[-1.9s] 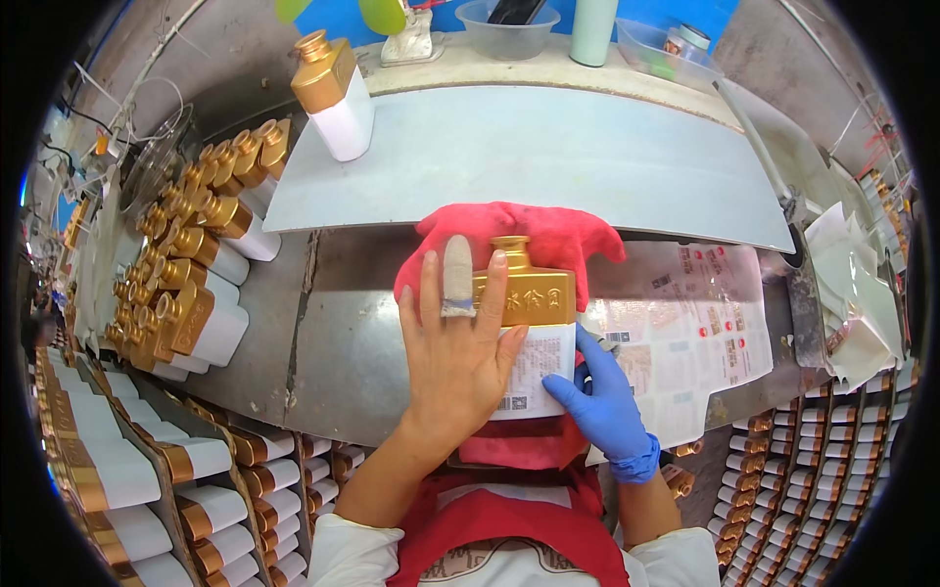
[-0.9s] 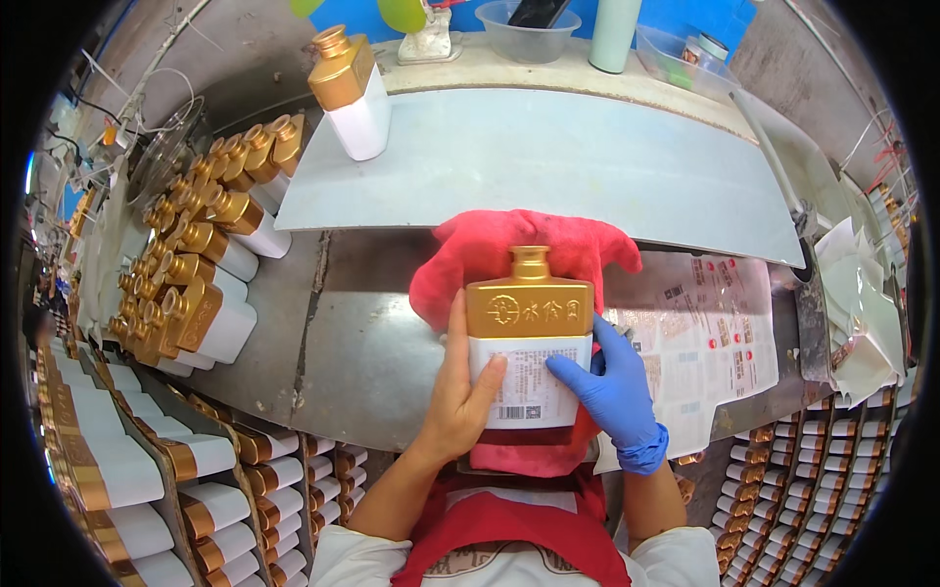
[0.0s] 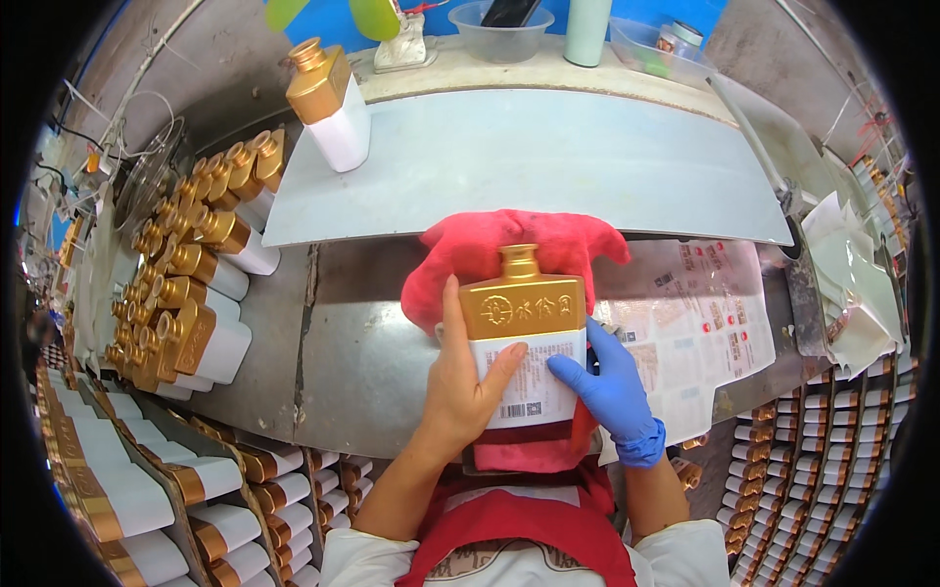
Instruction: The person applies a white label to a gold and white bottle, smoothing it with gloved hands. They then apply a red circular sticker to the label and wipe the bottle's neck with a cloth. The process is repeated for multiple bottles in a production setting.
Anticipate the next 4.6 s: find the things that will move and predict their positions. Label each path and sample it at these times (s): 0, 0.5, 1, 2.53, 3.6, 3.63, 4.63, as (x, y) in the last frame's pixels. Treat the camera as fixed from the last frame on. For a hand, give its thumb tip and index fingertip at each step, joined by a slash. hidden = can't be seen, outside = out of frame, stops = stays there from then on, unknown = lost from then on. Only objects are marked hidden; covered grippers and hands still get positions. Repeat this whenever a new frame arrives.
gold and white bottle: (524, 340) (524, 340) (525, 337) (524, 334) (548, 341) (550, 341) (525, 338)
left hand: (518, 348)/(449, 280) (525, 364)/(456, 280) (528, 397)/(458, 300) (508, 352)/(449, 287) (557, 300)/(555, 238) (557, 300)/(555, 237) (518, 379)/(451, 297)
right hand: (552, 360)/(563, 311) (548, 353)/(561, 307) (552, 368)/(568, 312) (543, 381)/(560, 332) (549, 366)/(561, 328) (549, 366)/(561, 328) (543, 392)/(566, 324)

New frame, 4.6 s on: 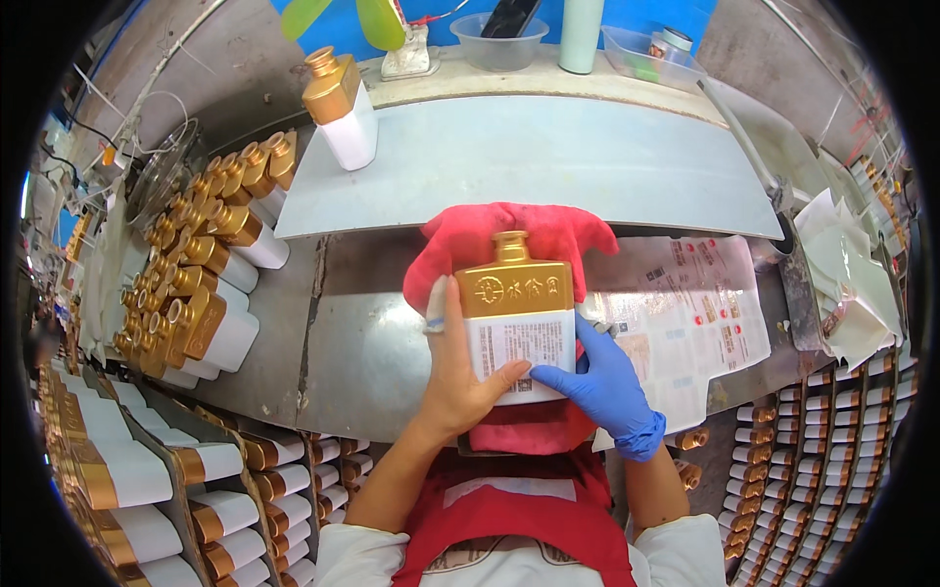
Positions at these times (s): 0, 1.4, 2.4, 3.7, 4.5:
red plastic squeegee: hidden (580, 393) (602, 410) (588, 417) hidden
left hand: (512, 361)/(449, 281) (517, 335)/(459, 259) (493, 336)/(442, 272) (499, 352)/(452, 285) (500, 383)/(449, 302)
right hand: (536, 372)/(558, 310) (544, 325)/(564, 300) (564, 350)/(568, 309) (553, 351)/(567, 317) (537, 390)/(563, 318)

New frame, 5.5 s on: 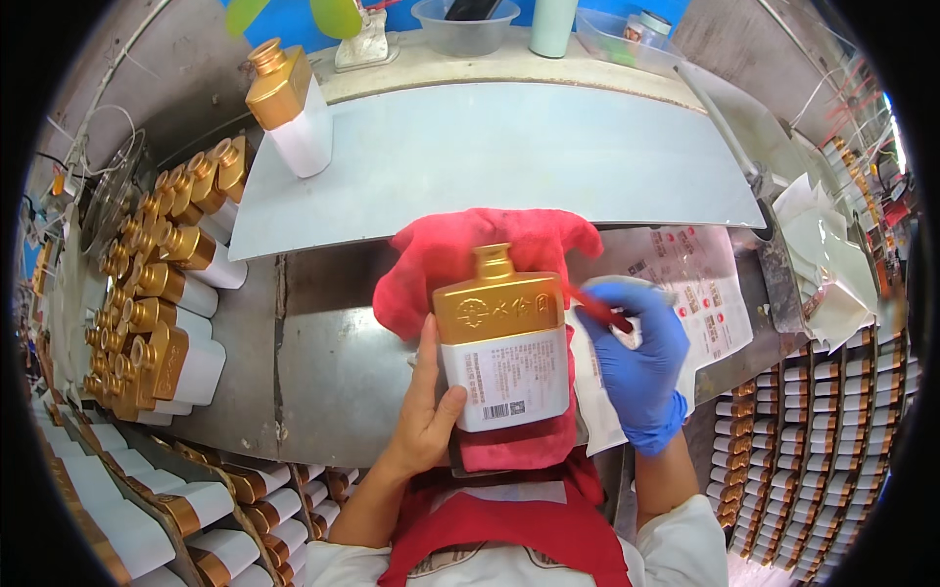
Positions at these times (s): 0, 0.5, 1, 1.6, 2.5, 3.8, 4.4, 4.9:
gold and white bottle: (502, 340) (503, 343) (513, 337) (520, 336) (485, 350) (475, 366) stops
red plastic squeegee: (599, 310) (491, 395) (476, 455) (525, 450) (532, 490) (718, 288) (711, 272) (741, 323)
left hand: (462, 391)/(430, 324) (454, 421)/(434, 359) (470, 435)/(438, 367) (498, 420)/(458, 352) (478, 424)/(446, 385) (483, 424)/(448, 377) (472, 424)/(433, 375) (482, 430)/(437, 381)
right hand: (591, 319)/(597, 294) (504, 427)/(498, 408) (501, 461)/(472, 454) (544, 444)/(521, 448) (559, 473)/(549, 463) (694, 271)/(709, 240) (686, 266)/(693, 225) (730, 290)/(731, 278)

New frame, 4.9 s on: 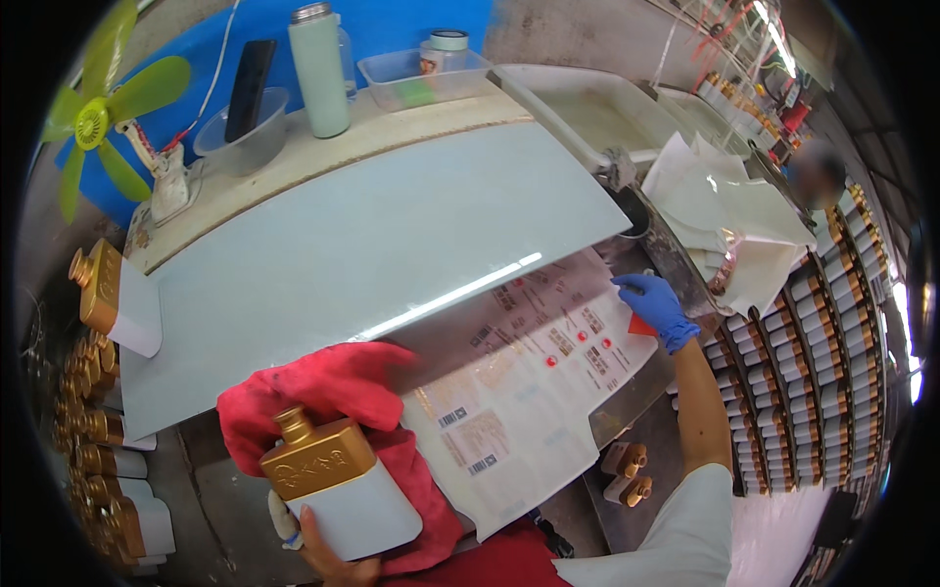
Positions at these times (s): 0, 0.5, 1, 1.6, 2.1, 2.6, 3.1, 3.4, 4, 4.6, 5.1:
gold and white bottle: (338, 487) (330, 479) (331, 480) (333, 479) (334, 473) (334, 468) (335, 470) (333, 482) stops
red plastic squeegee: (642, 324) (624, 341) (628, 327) (631, 321) (638, 317) (627, 295) (648, 318) (634, 379) (600, 481) (611, 534) (510, 576)
clear label decal with red round logo: (590, 321) (590, 321) (605, 309) (608, 303) (614, 298) (609, 291) (612, 308) (562, 402) (552, 478) (554, 524) (422, 582)
left hand: (373, 534)/(305, 509) (363, 526)/(291, 499) (362, 528)/(296, 502) (372, 528)/(297, 503) (370, 524)/(297, 496) (367, 520)/(297, 493) (374, 524)/(304, 494) (405, 556)/(328, 536) (537, 528)/(532, 484) (544, 533)/(539, 503) (418, 577)/(403, 570)
right hand: (616, 296)/(616, 280) (598, 320)/(627, 285) (611, 303)/(623, 295) (609, 300)/(628, 299) (624, 287)/(633, 288) (608, 270)/(613, 262) (617, 288)/(618, 285) (582, 369)/(578, 367) (566, 454)/(569, 445) (577, 514)/(568, 492) (462, 557)/(460, 544)

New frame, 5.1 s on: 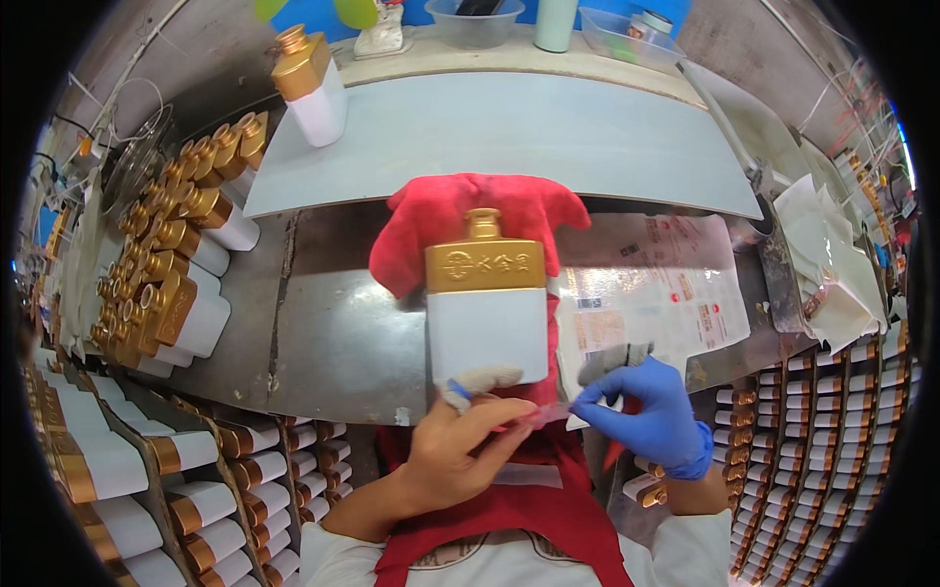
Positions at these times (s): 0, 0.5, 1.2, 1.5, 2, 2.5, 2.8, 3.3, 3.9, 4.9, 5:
red plastic squeegee: (614, 449) (560, 362) (555, 376) (553, 382) (550, 391) (559, 413) (556, 405) (559, 400) (557, 397) hidden hidden
clear label decal with red round logo: (549, 415) (493, 349) stops
left hand: (524, 425)/(526, 404) (487, 362)/(424, 285) (458, 322)/(418, 256) (489, 360)/(420, 261) (484, 347)/(420, 258) (478, 352)/(420, 269) (465, 340)/(414, 264) (465, 319)/(420, 254) (472, 336)/(421, 257) (464, 343)/(419, 276) (465, 344)/(420, 277)
right hand: (578, 414)/(582, 399) (522, 346)/(532, 336) (513, 370)/(552, 294) (520, 362)/(547, 286) (517, 331)/(547, 279) (516, 361)/(541, 310) (521, 352)/(547, 298) (518, 349)/(546, 286) (527, 337)/(548, 285) (513, 348)/(546, 286) (514, 351)/(546, 290)

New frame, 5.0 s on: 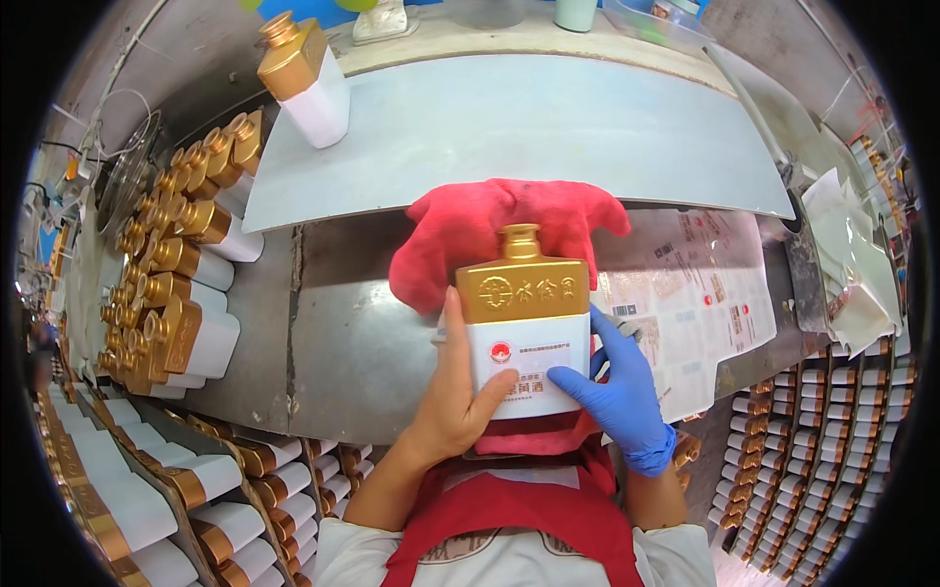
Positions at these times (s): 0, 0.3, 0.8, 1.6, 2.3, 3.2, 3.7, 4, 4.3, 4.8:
red plastic squeegee: hidden hidden (591, 422) (589, 404) (652, 350) (566, 370) (560, 368) stops
clear label decal with red round logo: (529, 370) (528, 368) (527, 367) (526, 371) (529, 367) (515, 366) stops
left hand: (501, 369)/(448, 295) (499, 369)/(448, 292) (503, 364)/(445, 280) (501, 344)/(447, 274) (497, 346)/(447, 268) (506, 420)/(454, 289) (522, 417)/(454, 306) (515, 411)/(448, 305) stops
right hand: (552, 374)/(584, 303) (551, 374)/(578, 308) (556, 375)/(577, 310) (557, 347)/(582, 286) (678, 269)/(628, 269) (575, 391)/(581, 331) (565, 389)/(569, 331) (566, 386)/(569, 331) (565, 385)/(567, 329) (564, 387)/(561, 332)

